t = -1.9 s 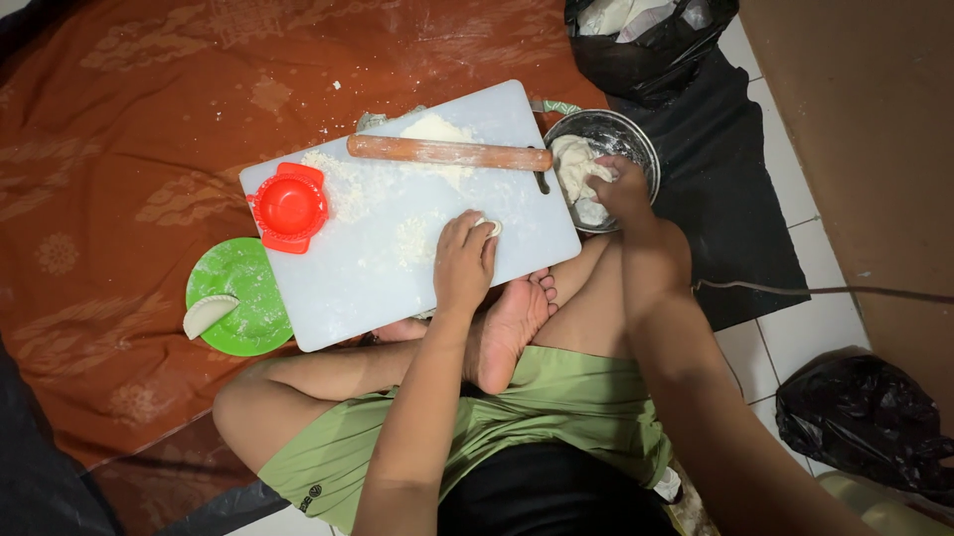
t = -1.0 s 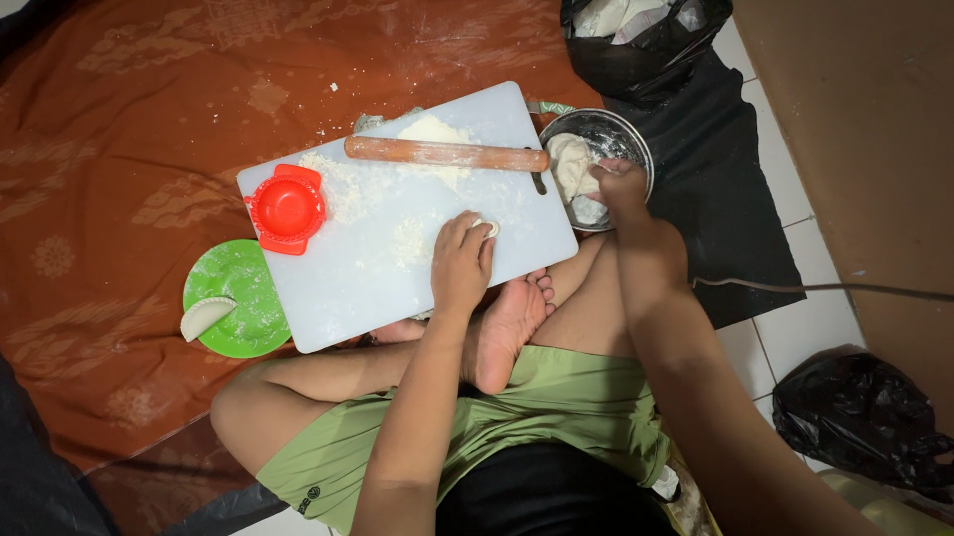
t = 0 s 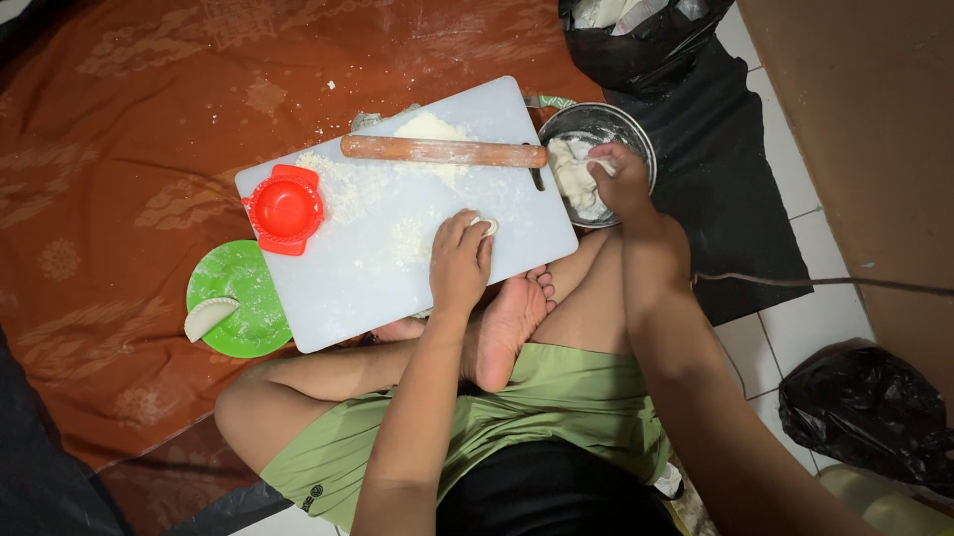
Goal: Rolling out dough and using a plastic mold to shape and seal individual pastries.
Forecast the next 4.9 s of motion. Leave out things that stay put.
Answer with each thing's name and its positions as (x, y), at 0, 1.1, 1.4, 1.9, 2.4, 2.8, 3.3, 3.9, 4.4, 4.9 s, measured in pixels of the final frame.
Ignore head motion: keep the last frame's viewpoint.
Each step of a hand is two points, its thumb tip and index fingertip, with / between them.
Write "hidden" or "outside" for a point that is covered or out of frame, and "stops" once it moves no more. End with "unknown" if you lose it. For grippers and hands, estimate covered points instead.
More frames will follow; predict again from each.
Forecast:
large lump of white dough: (577, 173) (572, 175) (570, 173) (583, 180) (587, 181) (595, 181) (583, 175) (586, 181) stops
right hand: (591, 165)/(589, 152) (582, 188)/(587, 174) (575, 187)/(575, 170) (599, 186)/(600, 168) (608, 180)/(612, 163) (611, 173)/(620, 157) (583, 170)/(605, 160) (600, 173)/(598, 153) (608, 182)/(613, 168) (626, 174)/(626, 159)

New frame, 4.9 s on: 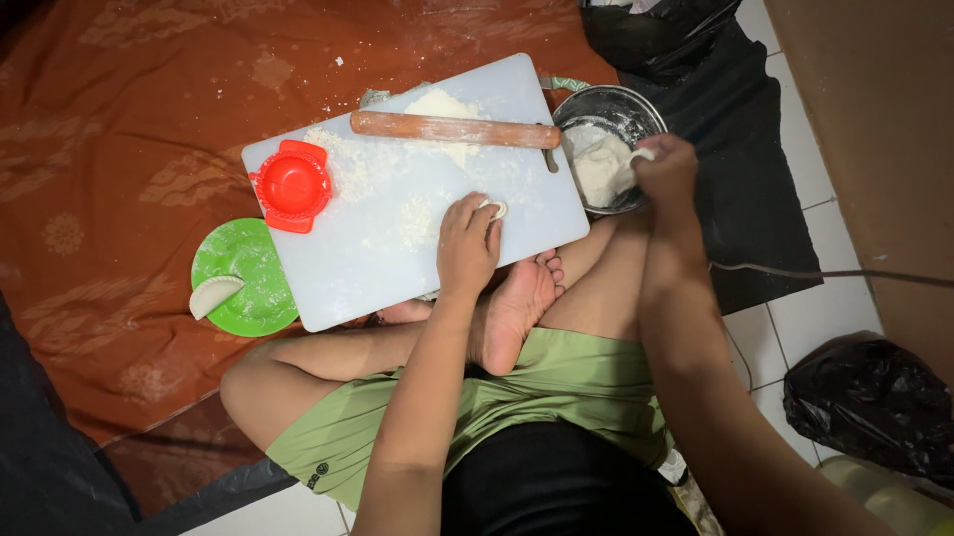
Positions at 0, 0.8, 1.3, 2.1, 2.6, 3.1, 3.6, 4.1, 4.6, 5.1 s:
left hand: (499, 220)/(494, 210) (499, 220)/(494, 210) (502, 221)/(497, 211) (502, 220)/(498, 210) (504, 220)/(498, 211) (500, 218)/(495, 210) (488, 211)/(487, 203) (486, 210)/(486, 202) (485, 211)/(485, 201) (491, 212)/(483, 192)
right hand: (638, 161)/(639, 147) (602, 171)/(616, 146) (598, 184)/(613, 141) (611, 166)/(635, 143) (609, 161)/(613, 148) (613, 171)/(622, 161) (620, 164)/(619, 150) (592, 179)/(593, 157) (614, 165)/(609, 148) (601, 167)/(600, 160)

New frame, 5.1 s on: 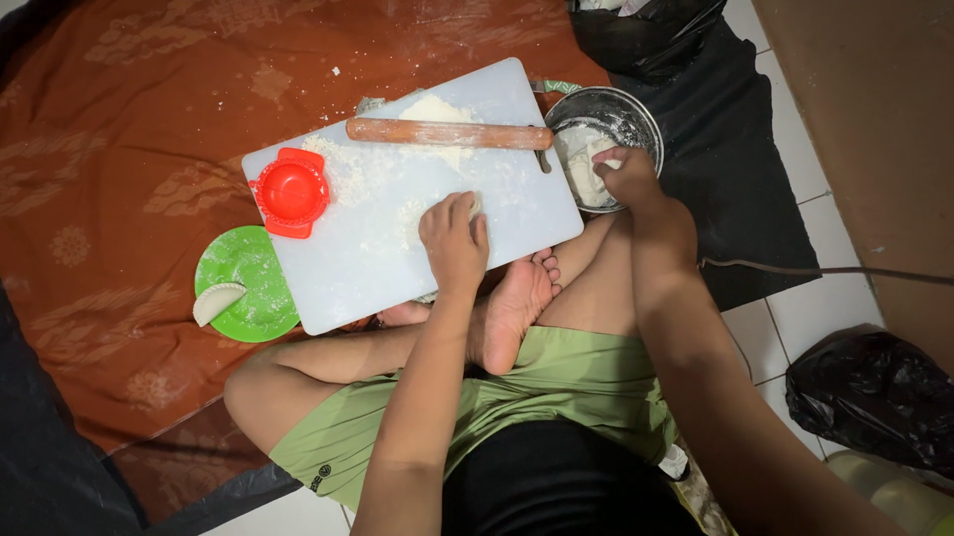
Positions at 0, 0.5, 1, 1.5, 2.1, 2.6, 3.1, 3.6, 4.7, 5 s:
small piece of white dough: (474, 205) (465, 206) (441, 224) (401, 241) (411, 243) (454, 166) (371, 231) (419, 224) (402, 238) (457, 229)
short strip of white dough: hidden (614, 172) (490, 192) hidden hidden hidden hidden hidden hidden hidden
left hand: (483, 215)/(474, 196) (470, 211)/(464, 193) (414, 211)/(431, 198) (350, 204)/(395, 223) (366, 208)/(385, 208) (338, 169)/(352, 154) (317, 208)/(374, 211) (375, 209)/(387, 197) (344, 212)/(390, 208) (395, 213)/(417, 205)
right hand: (595, 168)/(594, 161) (609, 153)/(612, 131) (488, 196)/(506, 163) (410, 259)/(423, 226) (410, 241)/(404, 247) (408, 165)/(435, 171) (450, 206)/(406, 201) (426, 201)/(414, 217) (429, 249)/(385, 214) (428, 213)/(443, 235)

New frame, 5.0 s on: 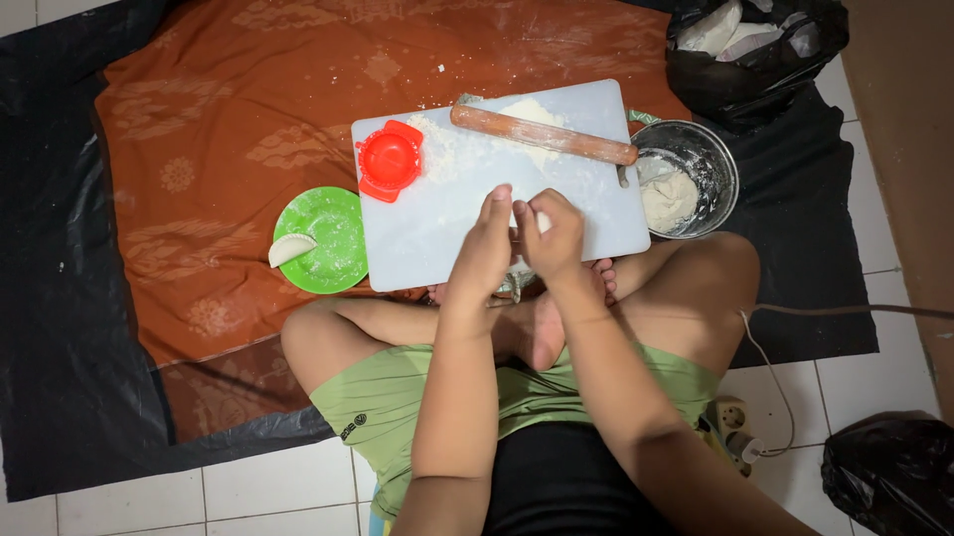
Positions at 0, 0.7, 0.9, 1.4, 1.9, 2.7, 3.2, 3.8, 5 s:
small piece of white dough: (540, 222) (467, 230) (487, 237) (546, 236) (464, 221) (554, 240) (490, 226) (499, 241) (494, 244)
left hand: (501, 187)/(509, 193) (466, 196)/(486, 221) (477, 202)/(500, 230) (504, 205)/(521, 212) (471, 195)/(481, 204) (516, 204)/(531, 200) (508, 210)/(491, 190) (468, 198)/(469, 201) (472, 201)/(495, 220)
right hand: (518, 202)/(525, 226) (537, 207)/(506, 203) (528, 226)/(503, 211) (522, 218)/(532, 240) (533, 210)/(490, 186) (535, 215)/(531, 246) (559, 208)/(522, 190) (528, 245)/(491, 220) (531, 243)/(496, 216)

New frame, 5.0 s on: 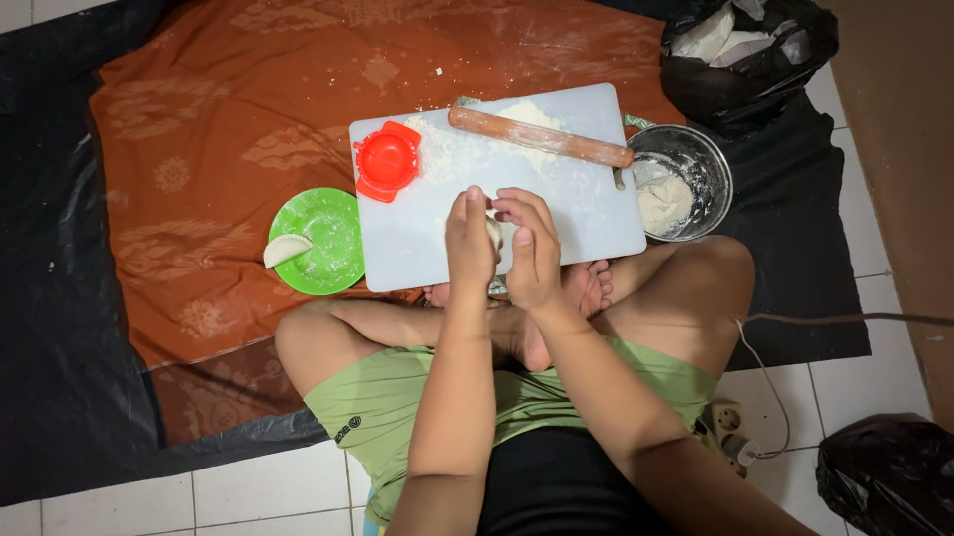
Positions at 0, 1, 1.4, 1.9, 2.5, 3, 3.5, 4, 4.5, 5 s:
small piece of white dough: (492, 232) (462, 225) (493, 233) (546, 230) (476, 238) (547, 235) (490, 226) (480, 241) (549, 247) (453, 230)
left hand: (470, 188)/(493, 208) (461, 196)/(472, 207) (465, 193)/(481, 201) (503, 195)/(505, 194) (472, 203)/(483, 228) (513, 202)/(508, 206) (502, 207)/(485, 195) (451, 200)/(478, 215) (482, 201)/(498, 208) (459, 199)/(466, 222)
right hand: (529, 227)/(494, 203) (533, 205)/(507, 185) (514, 231)/(482, 212) (520, 211)/(525, 238) (537, 216)/(502, 213) (522, 216)/(534, 225) (536, 207)/(512, 183) (526, 225)/(488, 209) (555, 205)/(545, 227) (537, 204)/(507, 192)

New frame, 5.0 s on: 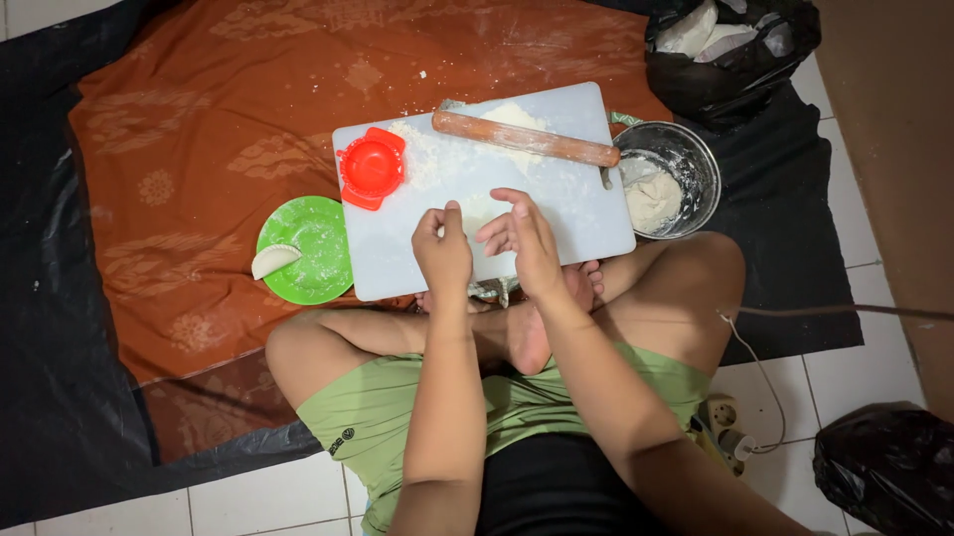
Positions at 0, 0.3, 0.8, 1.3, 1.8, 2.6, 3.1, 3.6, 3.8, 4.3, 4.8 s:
small piece of white dough: (443, 232) (475, 240) (522, 231) (454, 223) (481, 238) (455, 224) (470, 239) (542, 246) (520, 245) (466, 242) (541, 234)
left hand: (448, 201)/(456, 224) (447, 195)/(471, 222) (492, 207)/(491, 212) (466, 209)/(467, 207) (438, 201)/(476, 209) (468, 213)/(464, 203) (438, 201)/(479, 232) (513, 205)/(510, 201) (523, 205)/(513, 193) (459, 206)/(474, 229) (501, 204)/(481, 204)
right hand: (526, 205)/(496, 193) (497, 229)/(466, 212) (496, 218)/(514, 220) (534, 202)/(497, 179) (508, 231)/(468, 221) (528, 212)/(492, 182) (517, 222)/(481, 202) (559, 198)/(546, 220) (558, 194)/(529, 192) (528, 210)/(497, 205) (526, 215)/(543, 217)

